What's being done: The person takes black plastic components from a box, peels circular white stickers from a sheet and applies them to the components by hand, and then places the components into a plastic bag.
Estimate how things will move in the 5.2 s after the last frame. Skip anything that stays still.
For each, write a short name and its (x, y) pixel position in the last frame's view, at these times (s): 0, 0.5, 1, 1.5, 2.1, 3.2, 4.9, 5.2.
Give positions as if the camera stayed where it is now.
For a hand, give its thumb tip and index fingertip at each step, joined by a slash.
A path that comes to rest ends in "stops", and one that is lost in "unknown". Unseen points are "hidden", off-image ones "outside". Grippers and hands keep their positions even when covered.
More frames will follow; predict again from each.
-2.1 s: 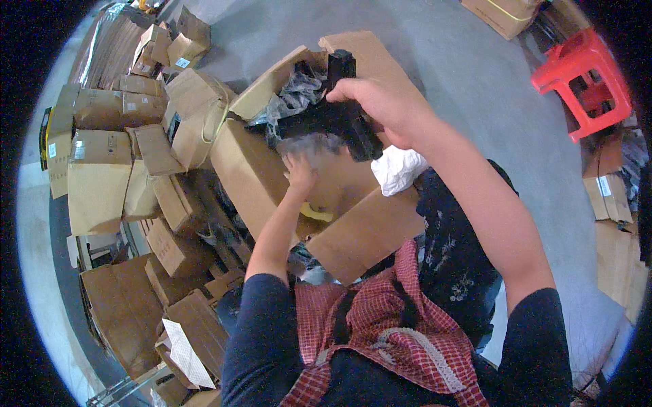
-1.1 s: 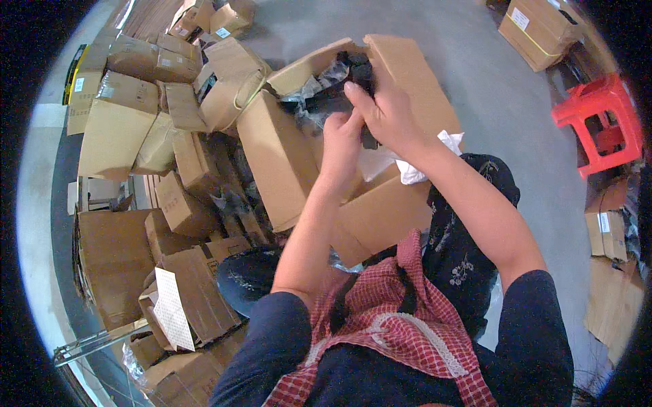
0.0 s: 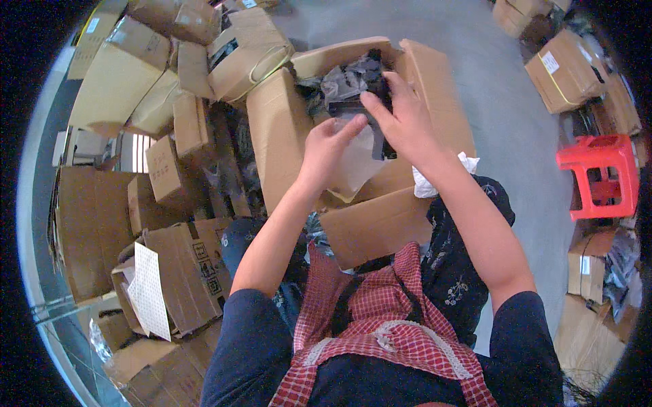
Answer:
stack of black plastic components: (371, 104) (375, 91) (365, 126) (358, 148) (373, 178) (337, 132) (340, 145) (333, 126)
clear plastic bag: (354, 161) (315, 128) (338, 155) (336, 171) (351, 206) (308, 146) (332, 160) (328, 141)
left hand: (357, 123)/(356, 130) (316, 144)/(315, 128) (323, 181)/(335, 157) (321, 166)/(332, 158) (339, 169)/(348, 164) (276, 128)/(284, 118) (303, 131)/(305, 122) (282, 122)/(274, 110)
right hand: (368, 95)/(381, 79) (368, 77)/(380, 62) (354, 121)/(364, 101) (364, 156)/(354, 137) (373, 183)/(368, 171) (354, 153)/(354, 142) (355, 131)/(355, 121) (359, 122)/(364, 112)

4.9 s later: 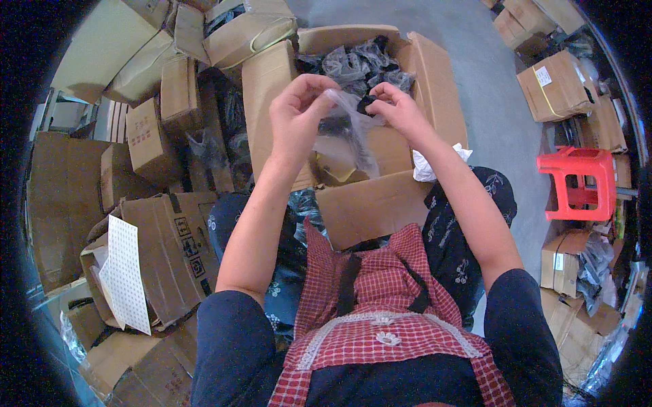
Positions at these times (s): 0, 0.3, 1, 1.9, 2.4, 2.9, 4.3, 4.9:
stack of black plastic components: (351, 120) (346, 100) (344, 137) (360, 136) (349, 120) (384, 125) (429, 301) hidden
clear plastic bag: (348, 132) (339, 114) (352, 157) (369, 140) (348, 133) (387, 112) (430, 303) hidden
left hand: (332, 95)/(335, 87) (307, 84)/(296, 71) (338, 124)/(347, 118) (332, 141)/(335, 138) (326, 97)/(332, 95) (316, 85)/(322, 68) (291, 159)/(292, 156) (324, 146)/(324, 140)
right hand: (370, 108)/(369, 98) (376, 99)/(379, 91) (368, 120)/(362, 104) (387, 92)/(384, 94) (377, 104)/(365, 90) (403, 87)/(394, 87) (444, 315)/(442, 314) (504, 193)/(501, 187)

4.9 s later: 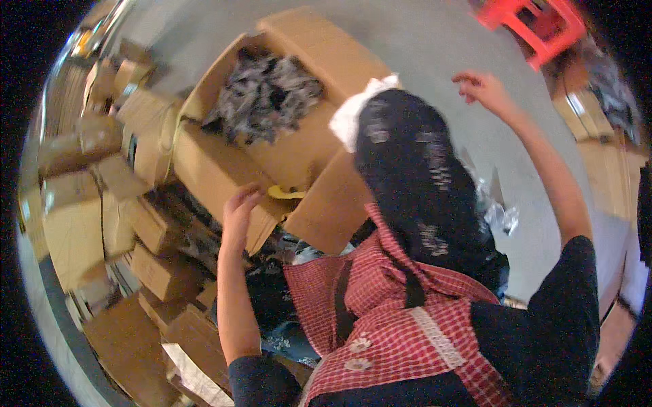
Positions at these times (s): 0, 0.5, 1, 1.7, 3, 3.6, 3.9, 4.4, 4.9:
stack of flat black L-shaped components: hidden hidden (317, 118) (326, 120) (314, 126) (307, 133) (309, 129) (319, 127) (305, 166)
crumpled clear plastic bag: hidden (300, 99) (304, 113) (305, 117) (285, 125) (277, 138) (276, 136) (287, 130) (284, 176)
left hand: (255, 195)/(255, 186) (268, 226)/(256, 211) (272, 239)/(254, 213) (276, 248)/(260, 226) (277, 239)/(265, 221) (263, 227)/(241, 203) (265, 223)/(235, 193) (270, 213)/(236, 188) (234, 221)/(203, 212)
right hand: (462, 87)/(455, 82) (313, 90)/(313, 84) (321, 119)/(327, 104) (327, 115)/(324, 108) (313, 112)/(314, 109) (304, 130)/(301, 109) (306, 128)/(303, 106) (319, 137)/(322, 122) (308, 153)/(312, 151)

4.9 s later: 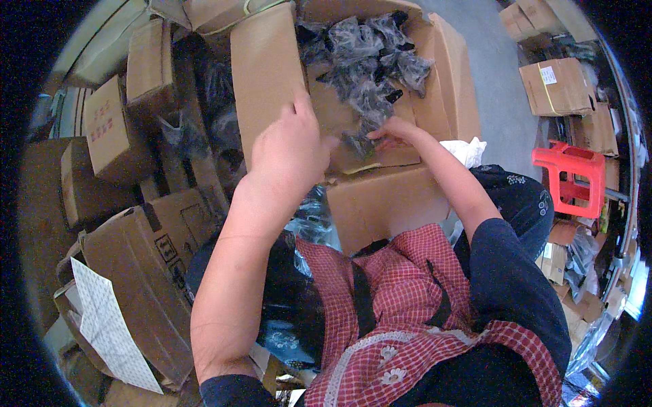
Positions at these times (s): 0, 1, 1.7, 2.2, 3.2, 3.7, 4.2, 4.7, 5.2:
stack of flat black L-shaped components: (359, 140) (349, 136) (391, 125) (430, 176) (415, 172) (424, 169) (426, 151) (371, 129) (295, 81)
crumpled clear plastic bag: (364, 137) (417, 137) stops
left hand: (329, 138)/(294, 93) (335, 128)/(308, 86) (358, 130)/(339, 81) (442, 203)/(449, 166) (433, 198)/(432, 176) (446, 201)/(433, 198) (447, 183)/(437, 174) (396, 157)/(392, 154) (333, 92)/(335, 99)
right hand: (374, 134)/(375, 135) (356, 145)/(345, 129) (420, 121)/(405, 111) (457, 163)/(406, 100) (391, 152)/(388, 138) (406, 148)/(399, 135) (408, 122)/(398, 116) (403, 92)/(402, 104) (356, 169)/(369, 166)

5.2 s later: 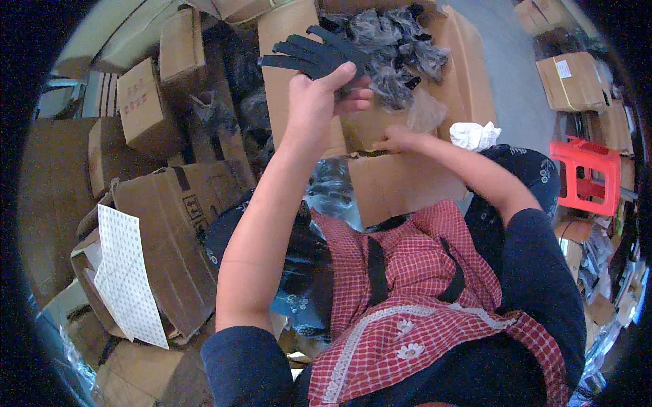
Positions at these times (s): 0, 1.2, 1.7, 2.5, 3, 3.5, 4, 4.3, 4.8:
stack of flat black L-shaped components: (321, 57) (342, 38) (348, 39) (333, 38) (386, 41) (385, 49) (326, 27) (345, 24) (350, 41)
yellow-backed sheet of white stickers: (369, 146) (390, 97) (396, 110) (368, 87) (399, 104) (430, 103) (442, 72) (427, 64) (409, 93)
left hand: (352, 66)/(355, 73) (366, 46)/(355, 40) (368, 51)/(353, 48) (360, 47)/(359, 52) (394, 52)/(400, 53) (393, 47)/(399, 51) (355, 23)/(358, 21) (377, 32)/(376, 30) (375, 50)/(364, 56)
right hand: (376, 148)/(388, 147) (423, 71)/(420, 79) (406, 79)/(398, 75) (387, 40)/(373, 68) (431, 81)/(435, 50) (439, 84)/(448, 43) (466, 61)/(465, 49) (444, 72)/(448, 55) (439, 64)/(418, 76)

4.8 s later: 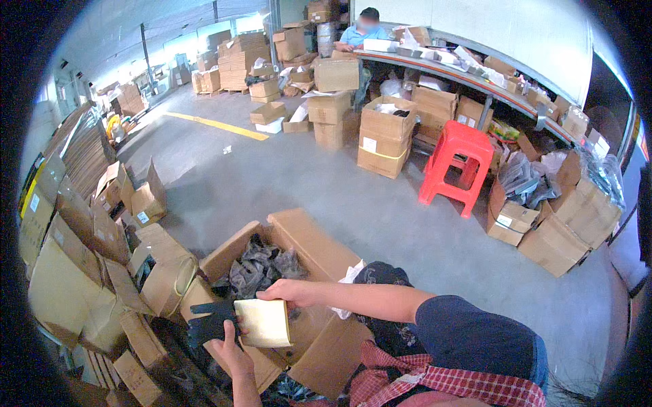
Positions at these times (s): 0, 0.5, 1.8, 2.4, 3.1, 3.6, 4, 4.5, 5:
yellow-backed sheet of white stickers: (262, 323) (265, 323) (271, 336) (269, 334) (268, 308) (269, 316) (270, 312) (266, 318) (258, 327)
left hand: (225, 320)/(227, 324) (226, 316)/(227, 316) (242, 320)/(235, 313) (240, 321)/(234, 314) (228, 318)/(229, 315) (228, 315)/(229, 313) (226, 315)/(228, 309) (220, 315)/(222, 311) (212, 318)/(213, 313)
right hand: (258, 296)/(259, 308) (261, 306)/(257, 303) (269, 319)/(264, 314) (260, 308)/(257, 313) (257, 290)/(255, 289) (259, 299)/(254, 290) (259, 296)/(252, 285) (260, 296)/(253, 287) (262, 306)/(262, 310)

